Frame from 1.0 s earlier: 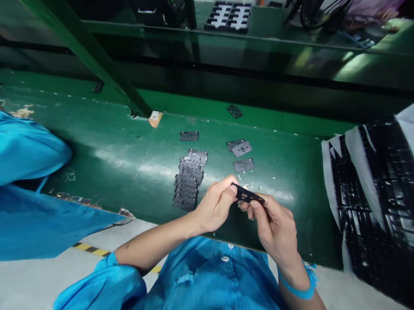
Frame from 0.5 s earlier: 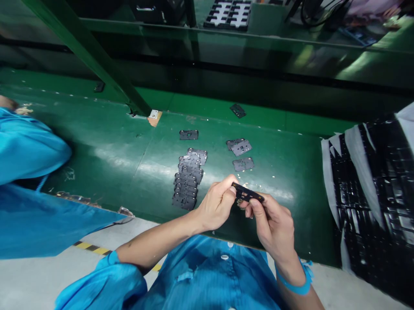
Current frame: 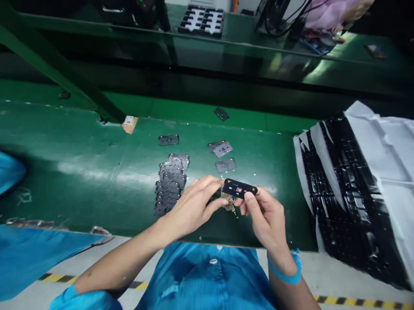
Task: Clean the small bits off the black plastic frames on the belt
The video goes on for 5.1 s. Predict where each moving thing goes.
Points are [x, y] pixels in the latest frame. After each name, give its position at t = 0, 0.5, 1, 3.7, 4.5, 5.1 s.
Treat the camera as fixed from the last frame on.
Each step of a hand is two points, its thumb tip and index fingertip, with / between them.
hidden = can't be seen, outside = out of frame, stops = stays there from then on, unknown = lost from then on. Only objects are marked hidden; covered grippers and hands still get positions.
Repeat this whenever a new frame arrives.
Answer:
black plastic frame: [239, 189] [233, 195] [232, 197] [285, 182] [271, 195] [276, 204]
black plastic frame: [221, 114] [221, 114] [221, 114] [221, 114] [221, 114] [291, 108]
left hand: [226, 198]/[228, 193] [227, 196]/[226, 206] [225, 197]/[219, 212] [291, 193]/[278, 202] [195, 90]/[192, 86] [259, 126]/[261, 122]
right hand: [246, 193]/[239, 204] [245, 192]/[238, 189] [244, 196]/[236, 193] [306, 173]/[285, 185] [285, 193]/[276, 196] [291, 203]/[280, 203]

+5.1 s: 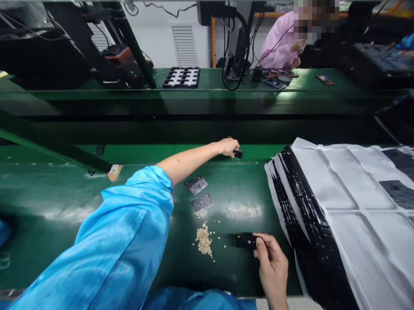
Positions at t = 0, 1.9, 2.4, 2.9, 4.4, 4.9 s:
black plastic frame: [247, 241] [237, 241] [241, 251] [238, 254] [189, 282] [182, 282]
black plastic frame: [237, 153] [230, 184] stops
black plastic frame: hidden [182, 148] [218, 175] [222, 174] [238, 176] [238, 176]
left hand: [232, 157]/[233, 154] [188, 152]/[192, 151] [208, 183]/[207, 177] [217, 178]/[219, 175] [178, 274]/[193, 276] [172, 262]/[175, 282]
right hand: [258, 239]/[253, 239] [248, 238]/[245, 238] [252, 248]/[248, 247] [250, 251]/[245, 250] [199, 281]/[199, 276] [189, 292]/[189, 277]

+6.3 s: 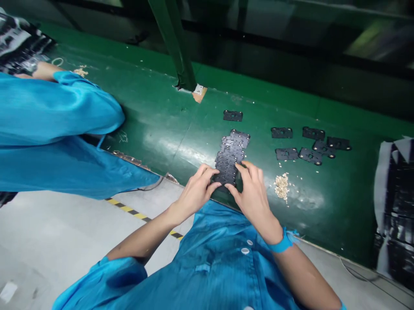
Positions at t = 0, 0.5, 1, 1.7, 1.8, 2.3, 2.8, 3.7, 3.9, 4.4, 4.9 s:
stack of black plastic frames: [226, 169] [222, 170] [223, 169] [372, 244] outside hidden outside outside outside outside outside
left hand: [217, 183]/[219, 174] [220, 182]/[220, 153] [222, 179]/[226, 161] [393, 254]/[375, 232] outside unknown
right hand: [230, 182]/[233, 166] [227, 177]/[224, 162] [227, 176]/[222, 164] outside/[362, 230] outside unknown

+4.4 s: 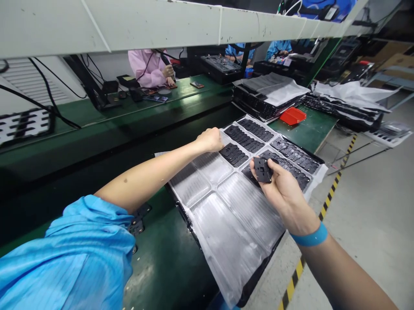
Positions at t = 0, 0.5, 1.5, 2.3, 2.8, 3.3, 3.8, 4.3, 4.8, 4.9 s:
stack of black plastic frames: [262, 170] [248, 144] [235, 134] [231, 135] [238, 132] [229, 127] [238, 134] [256, 138] [269, 144] [268, 146]
black plastic frame: hidden hidden hidden hidden hidden hidden [217, 134] [224, 141] hidden hidden
left hand: [224, 149]/[221, 145] [247, 141]/[236, 141] [230, 134]/[223, 131] [231, 131]/[222, 132] [218, 144]/[212, 140] [228, 130]/[221, 129] [216, 135]/[211, 131] [223, 145]/[225, 139] [233, 171]/[244, 159] [231, 172]/[243, 158]
right hand: [267, 162]/[265, 156] [254, 136]/[255, 135] [236, 128]/[240, 126] [231, 130]/[236, 125] [236, 130]/[241, 126] [227, 125]/[232, 123] [236, 126]/[238, 126] [252, 132]/[257, 130] [266, 143]/[269, 138] [266, 147]/[271, 141]

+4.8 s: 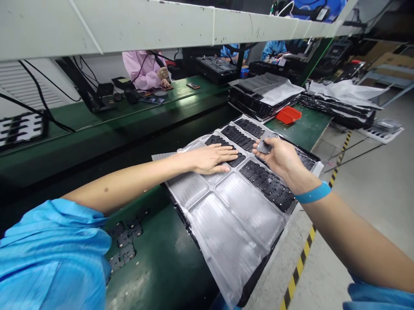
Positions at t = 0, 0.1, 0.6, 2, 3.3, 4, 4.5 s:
stack of black plastic frames: [266, 143] [265, 146] [274, 178] hidden [265, 228] stops
black plastic frame: hidden hidden hidden hidden hidden [250, 244] [267, 217]
left hand: [231, 171]/[241, 159] [229, 173]/[241, 158] [214, 153]/[217, 146] [140, 219]/[137, 212] unknown
right hand: [262, 142]/[265, 138] [262, 147]/[267, 141] [270, 177]/[274, 179] outside outside outside/[278, 300] [322, 286]/[305, 264]

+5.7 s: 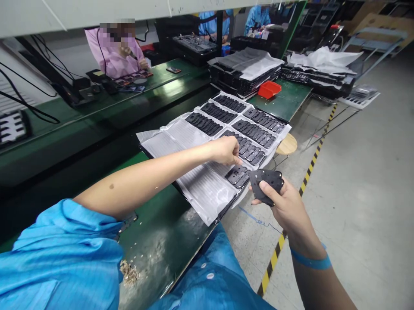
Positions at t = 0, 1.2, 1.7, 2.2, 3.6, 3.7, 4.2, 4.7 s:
stack of black plastic frames: [267, 185] [246, 161] [246, 164] [260, 159] [233, 149] [231, 146] [243, 153] [221, 148]
left hand: [241, 169]/[236, 164] [245, 155]/[237, 155] [232, 156]/[229, 156] [228, 162]/[224, 155] [233, 148]/[226, 148] [229, 145]/[224, 145] [220, 163]/[214, 157] [220, 148]/[219, 147]
right hand: [258, 180]/[260, 177] [245, 160]/[250, 155] [238, 161]/[246, 158] [250, 157]/[263, 152] [232, 149]/[242, 147] [230, 146]/[240, 145] [246, 145]/[248, 152] [226, 143]/[229, 145]

